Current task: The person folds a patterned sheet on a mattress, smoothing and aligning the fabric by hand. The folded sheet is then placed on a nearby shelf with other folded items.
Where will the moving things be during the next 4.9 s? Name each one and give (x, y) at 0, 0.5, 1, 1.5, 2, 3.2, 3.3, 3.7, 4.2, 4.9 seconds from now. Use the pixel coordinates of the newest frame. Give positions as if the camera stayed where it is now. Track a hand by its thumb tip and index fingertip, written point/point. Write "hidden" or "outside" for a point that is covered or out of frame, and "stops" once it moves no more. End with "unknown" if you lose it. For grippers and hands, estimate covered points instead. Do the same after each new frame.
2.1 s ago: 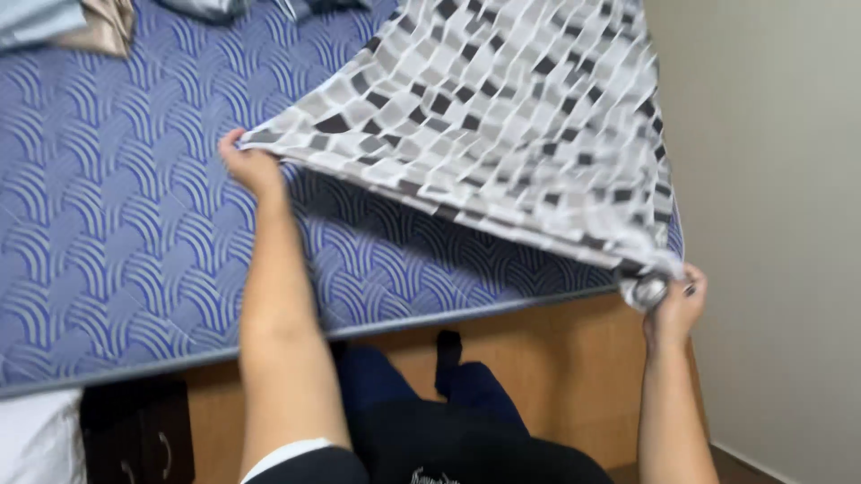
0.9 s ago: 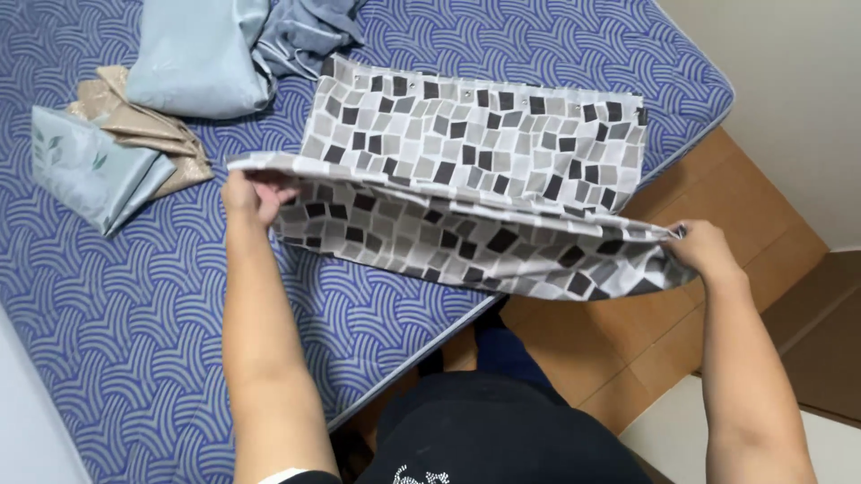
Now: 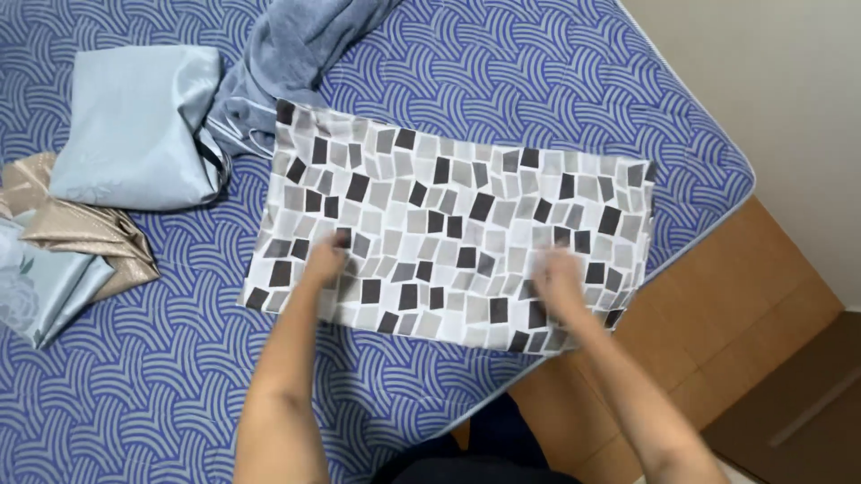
white sheet with grey and black squares: (451, 235) (466, 226) (465, 213) (464, 260) (452, 299) (509, 285) (548, 266) (669, 115) (630, 23) (564, 170)
left hand: (339, 248)/(344, 232) (358, 316)/(364, 289) (324, 274)/(332, 258) (276, 224)/(288, 218) (403, 229)/(399, 231) (423, 245)/(413, 232) (428, 222)/(422, 209) (523, 50)/(517, 57) (506, 41)/(502, 13) (533, 270)/(530, 266)
right hand: (534, 270)/(538, 249) (531, 340)/(522, 305) (635, 279)/(633, 265) (653, 202)/(644, 196) (492, 270)/(479, 261) (637, 249)/(621, 240) (705, 219)/(687, 208) outside/(855, 48) (780, 10)/(769, 0) (622, 195)/(606, 186)

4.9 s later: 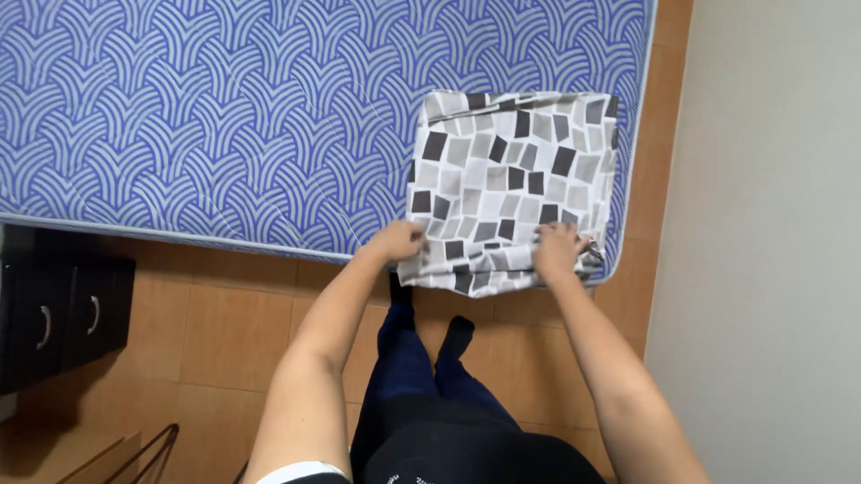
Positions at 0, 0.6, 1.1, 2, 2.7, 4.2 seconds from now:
white sheet with grey and black squares: (514, 188) (510, 268) (506, 260) (514, 176) (489, 199) (562, 192)
left hand: (419, 244)/(421, 240) (418, 199)/(417, 188) (421, 169)/(430, 164) (423, 246)/(408, 242) (391, 182)/(400, 185) (525, 196)/(490, 183)
right hand: (541, 247)/(538, 230) (408, 256)/(429, 253) (421, 278)/(426, 265) (589, 265)/(588, 267) (601, 205)/(592, 208) (586, 198)/(605, 196)

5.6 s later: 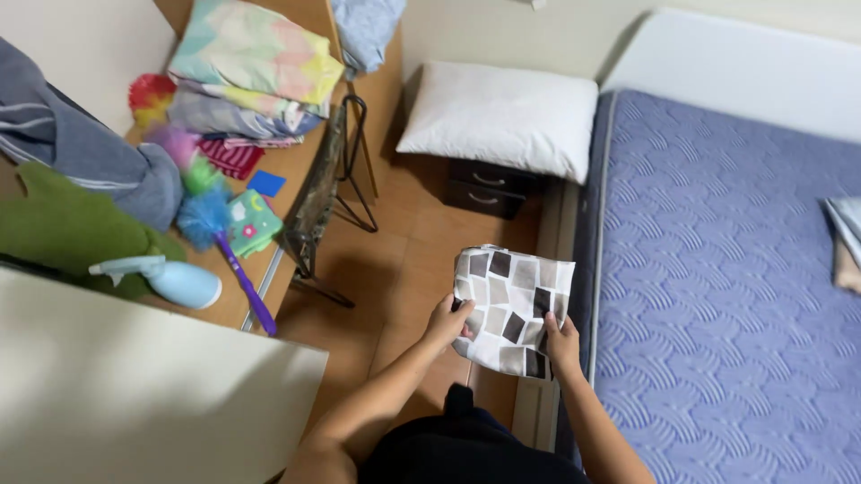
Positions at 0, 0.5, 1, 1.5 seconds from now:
white sheet with grey and black squares: (511, 309) (465, 167) (450, 40) outside
left hand: (473, 301)/(469, 305) (431, 165)/(434, 172) (419, 50)/(422, 51) outside
right hand: (549, 313)/(544, 312) (500, 161)/(496, 161) (484, 39)/(483, 33) outside

